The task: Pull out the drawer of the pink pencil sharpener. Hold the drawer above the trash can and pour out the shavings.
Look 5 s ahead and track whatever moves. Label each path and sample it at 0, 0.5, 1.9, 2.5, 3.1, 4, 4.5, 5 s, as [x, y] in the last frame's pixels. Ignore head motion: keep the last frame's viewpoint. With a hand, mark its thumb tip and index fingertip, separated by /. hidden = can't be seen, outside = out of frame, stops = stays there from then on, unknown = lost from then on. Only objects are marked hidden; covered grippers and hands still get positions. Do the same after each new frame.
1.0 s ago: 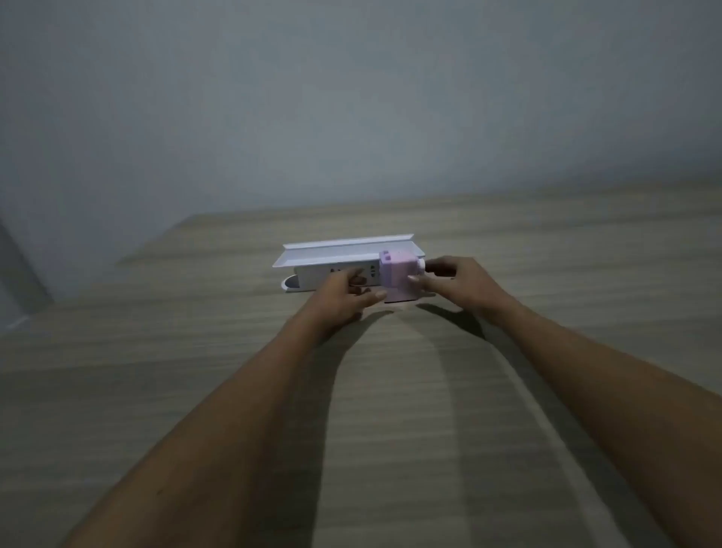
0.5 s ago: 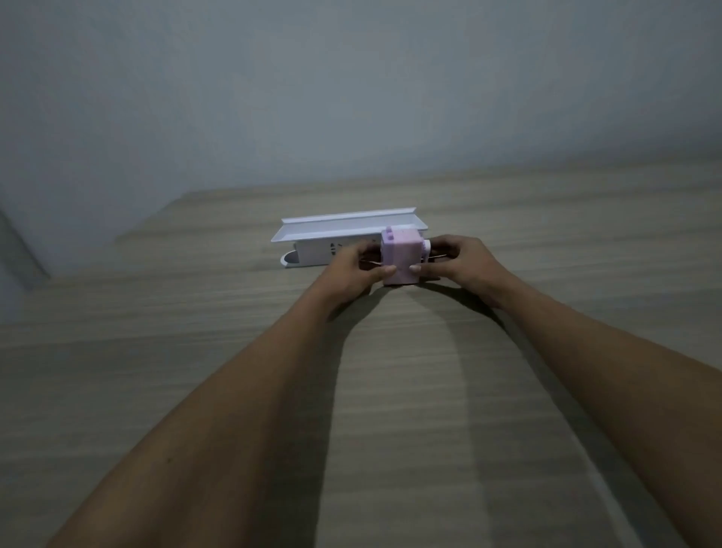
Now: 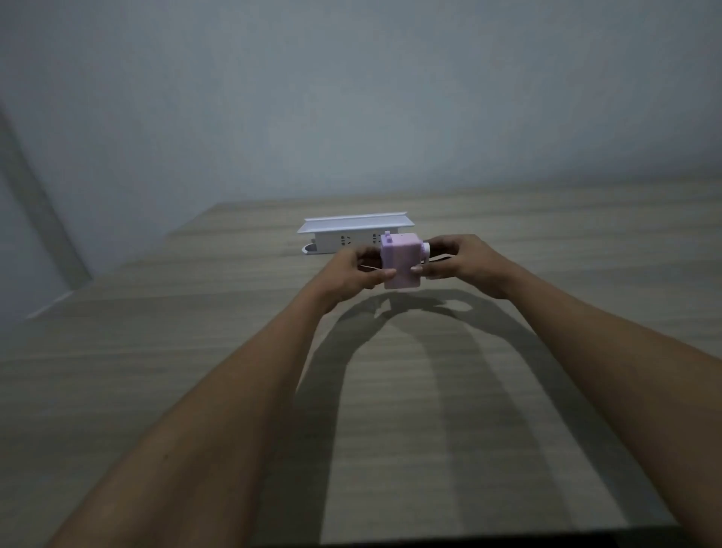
pink pencil sharpener body: [402, 260] [400, 315] [411, 322] stops
translucent pink shavings drawer: hidden hidden [345, 275] [605, 246] outside outside outside outside
left hand: [393, 275]/[392, 257] [388, 335]/[382, 311] [331, 299]/[320, 259] [587, 272]/[554, 222] outside outside outside outside
right hand: [420, 274]/[413, 252] [423, 331]/[412, 302] [427, 306]/[428, 261] [649, 274]/[623, 232] outside outside outside outside

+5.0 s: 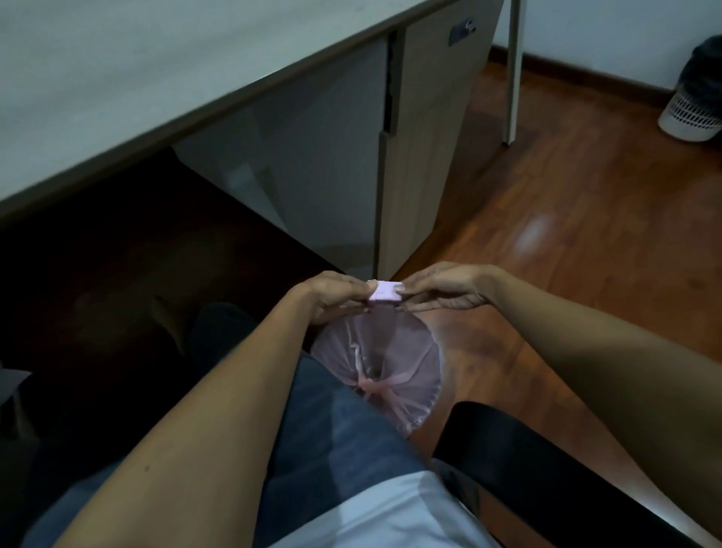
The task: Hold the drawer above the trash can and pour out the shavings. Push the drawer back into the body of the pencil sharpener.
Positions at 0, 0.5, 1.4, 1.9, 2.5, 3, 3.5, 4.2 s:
translucent pink shavings drawer: [386, 293] [424, 181] outside outside outside outside hidden hidden
left hand: [376, 290]/[372, 296] [417, 203]/[409, 176] outside unknown
right hand: [405, 294]/[397, 293] [450, 202]/[431, 175] outside outside outside outside outside outside

